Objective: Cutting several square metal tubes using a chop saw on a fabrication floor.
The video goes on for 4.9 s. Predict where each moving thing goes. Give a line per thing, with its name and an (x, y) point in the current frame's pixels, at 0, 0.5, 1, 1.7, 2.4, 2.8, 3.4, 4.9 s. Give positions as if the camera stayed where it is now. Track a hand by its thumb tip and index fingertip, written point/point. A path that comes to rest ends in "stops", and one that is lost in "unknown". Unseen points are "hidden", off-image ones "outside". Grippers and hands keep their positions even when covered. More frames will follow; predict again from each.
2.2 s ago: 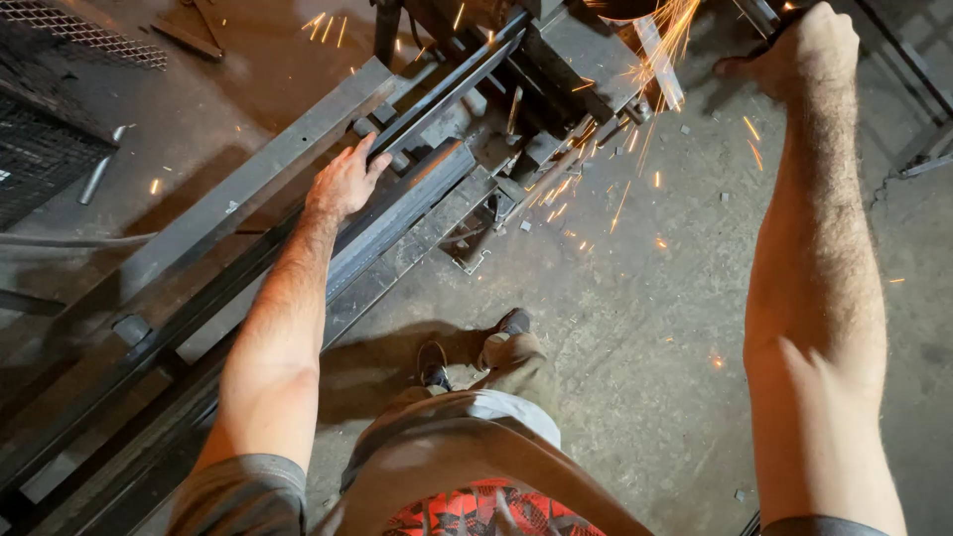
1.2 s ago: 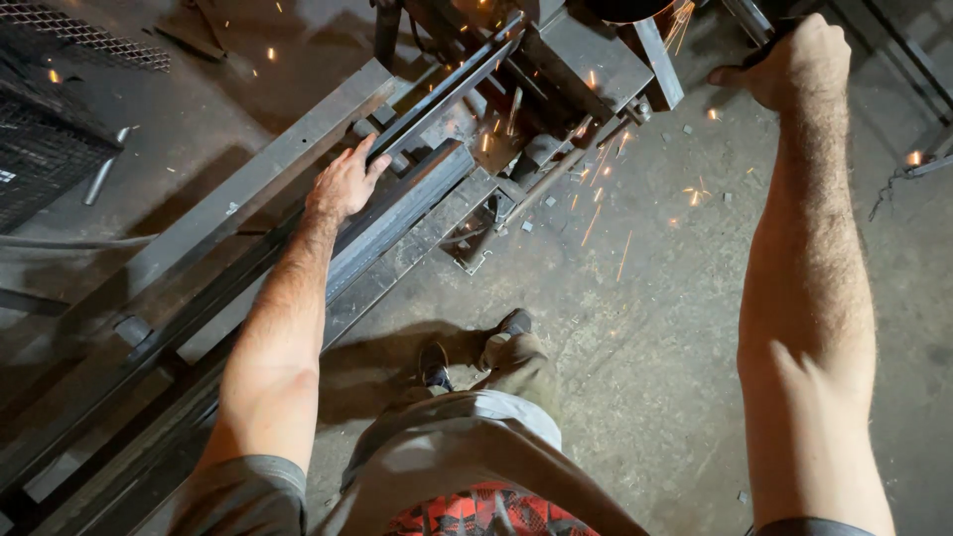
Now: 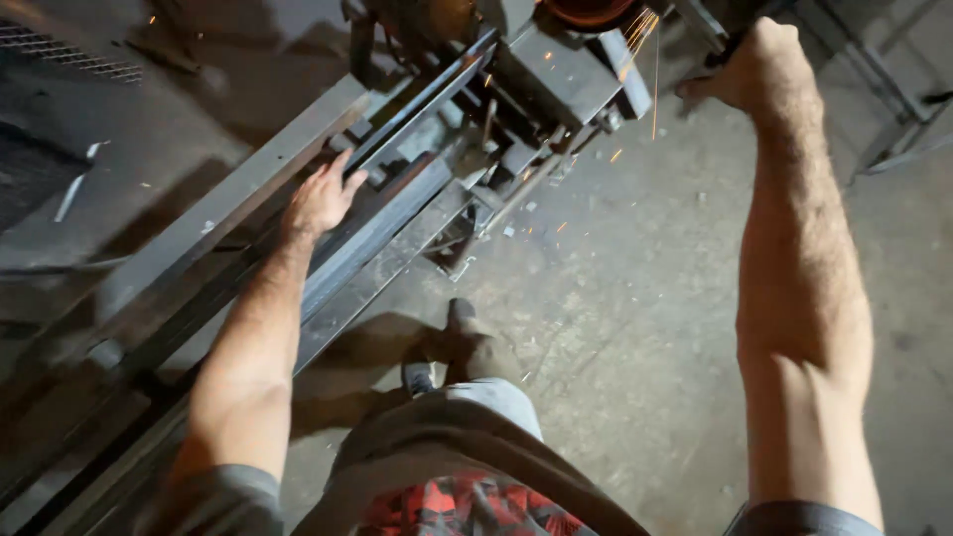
long gray steel bar: (253, 265) (242, 301) (165, 384) (134, 381) outside (40, 522) outside (100, 338)
chop saw head with lever handle: (700, 21) hidden hidden hidden hidden outside hidden hidden
left hand: (363, 174)/(346, 149) (354, 210)/(333, 186) (101, 410)/(61, 420) outside outside outside outside outside

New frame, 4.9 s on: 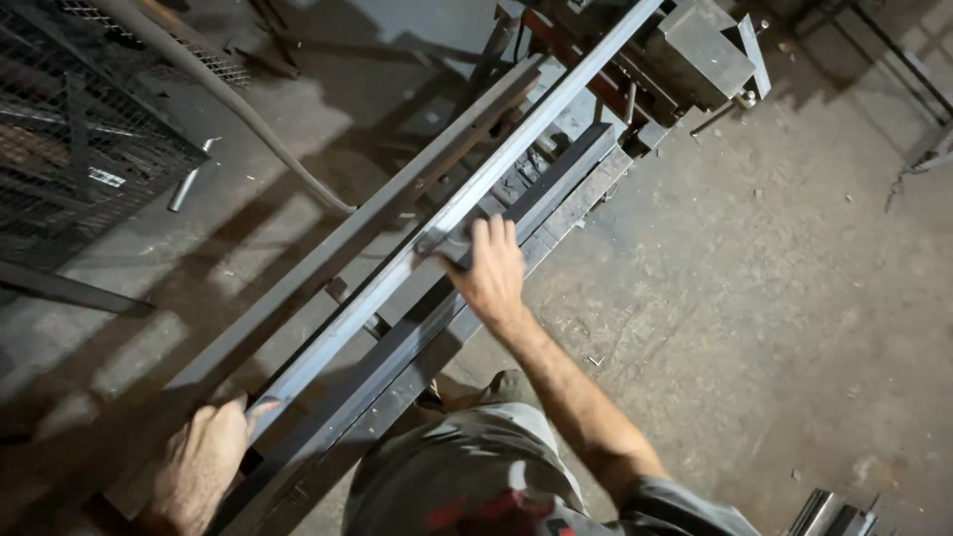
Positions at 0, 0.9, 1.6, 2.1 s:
long gray steel bar: (384, 283) (382, 278) (382, 300) (374, 309)
left hand: (273, 404)/(246, 419) (271, 380)/(267, 376) (299, 390)/(279, 401) (304, 391)/(278, 410)
right hand: (430, 259)/(473, 232) (431, 235)/(416, 222) (412, 257)/(420, 246) (409, 259)/(423, 246)

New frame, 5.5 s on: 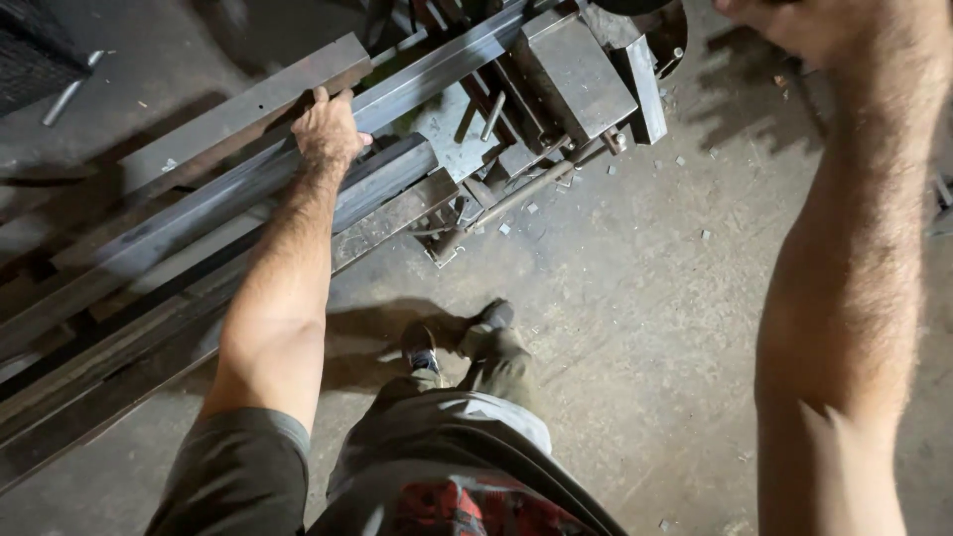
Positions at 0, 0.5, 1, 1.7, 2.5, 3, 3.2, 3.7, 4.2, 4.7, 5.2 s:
left hand: (371, 142)/(348, 99) (369, 143)/(344, 102) (367, 143)/(344, 106) (368, 141)/(343, 104) (368, 144)/(345, 107) (366, 144)/(344, 108) (367, 144)/(343, 113) (369, 144)/(342, 111) (368, 146)/(346, 107) (369, 148)/(347, 108) (369, 153)/(349, 119)

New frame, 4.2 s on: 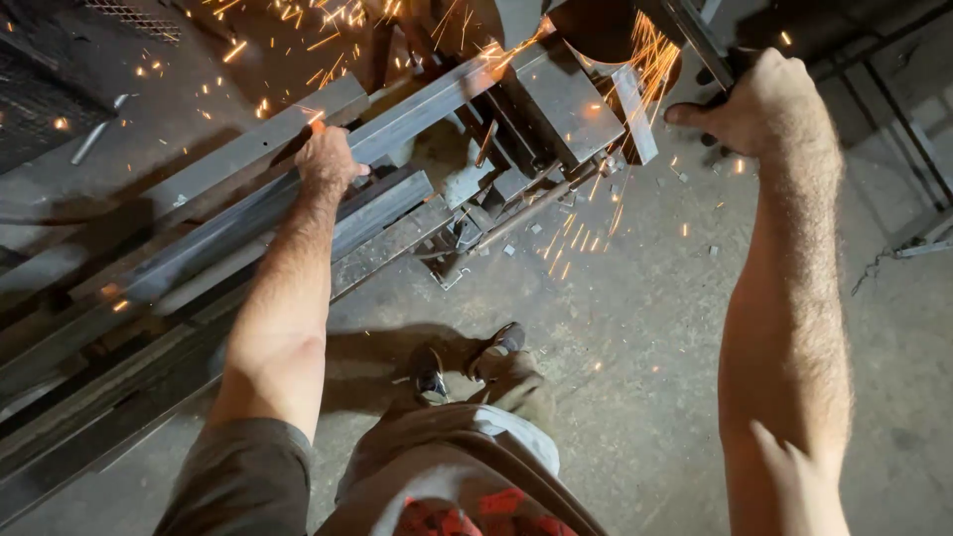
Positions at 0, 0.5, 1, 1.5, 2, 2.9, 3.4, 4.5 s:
long gray steel bar: (223, 231) (225, 229) (229, 231) (228, 228) (225, 232) (254, 221) (240, 227) (245, 233)
chop saw head with lever handle: (655, 22) (651, 20) (651, 17) (646, 22) (638, 26) (627, 26) stops
left hand: (368, 173)/(347, 136) (369, 175)/(348, 137) (370, 179)/(350, 147) (368, 175)/(345, 140) (369, 176)/(348, 136) (392, 162)/(377, 132) stops
right hand: (670, 124)/(724, 84) (668, 131)/(721, 111) (666, 143)/(704, 106) (665, 146)/(713, 111) (664, 149)/(708, 121) (650, 182)/(690, 135) (652, 180)/(689, 133) (655, 169)/(695, 140)

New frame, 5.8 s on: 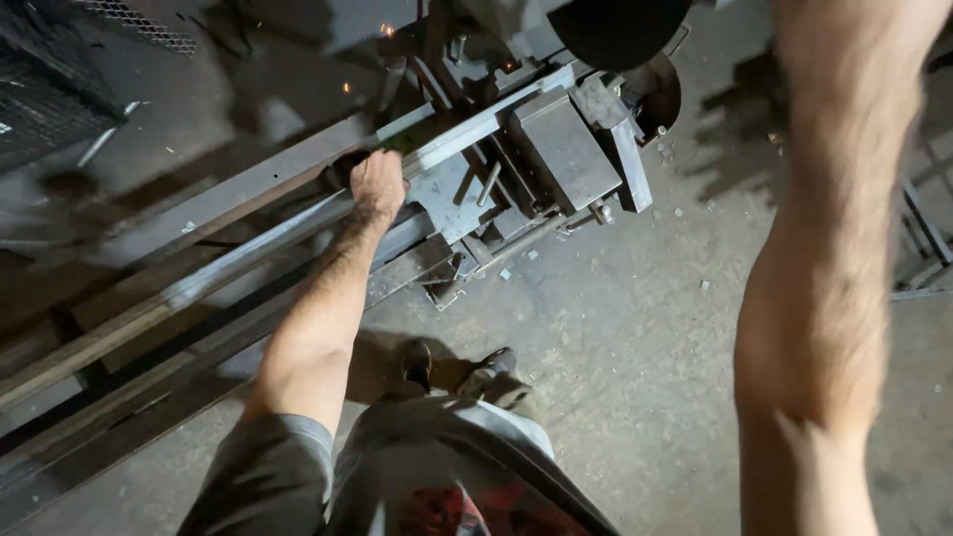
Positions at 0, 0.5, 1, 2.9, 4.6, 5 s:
long gray steel bar: (253, 250) (280, 288) (196, 384) (191, 473) (305, 472) outside
chop saw head with lever handle: (618, 22) (608, 27) (592, 35) hidden hidden hidden
left hand: (403, 178)/(394, 168) (413, 239)/(395, 204) (279, 344)/(239, 318) (210, 473)/(194, 479) (275, 493)/(257, 496) (464, 520)/outside

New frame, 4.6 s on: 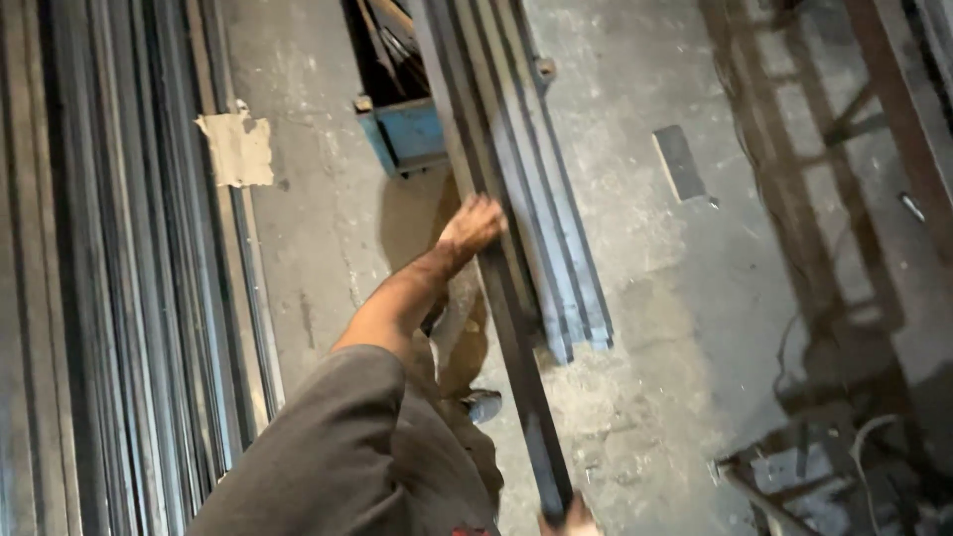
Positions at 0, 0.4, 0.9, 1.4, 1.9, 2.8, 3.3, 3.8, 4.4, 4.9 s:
long gray steel bar: (484, 238) (471, 143) (491, 97) (467, 153) (471, 106) hidden hidden hidden hidden hidden
long gray steel bar: (555, 169) (555, 169) (555, 169) (555, 169) (555, 169) (555, 169) (660, 12) (662, 15) (696, 32) (689, 58)
left hand: (494, 225)/(500, 214) (393, 353)/(389, 317) outside (336, 511)/(324, 491) (316, 327)/(306, 309) outside (636, 6)/outside outside outside (674, 1)/outside

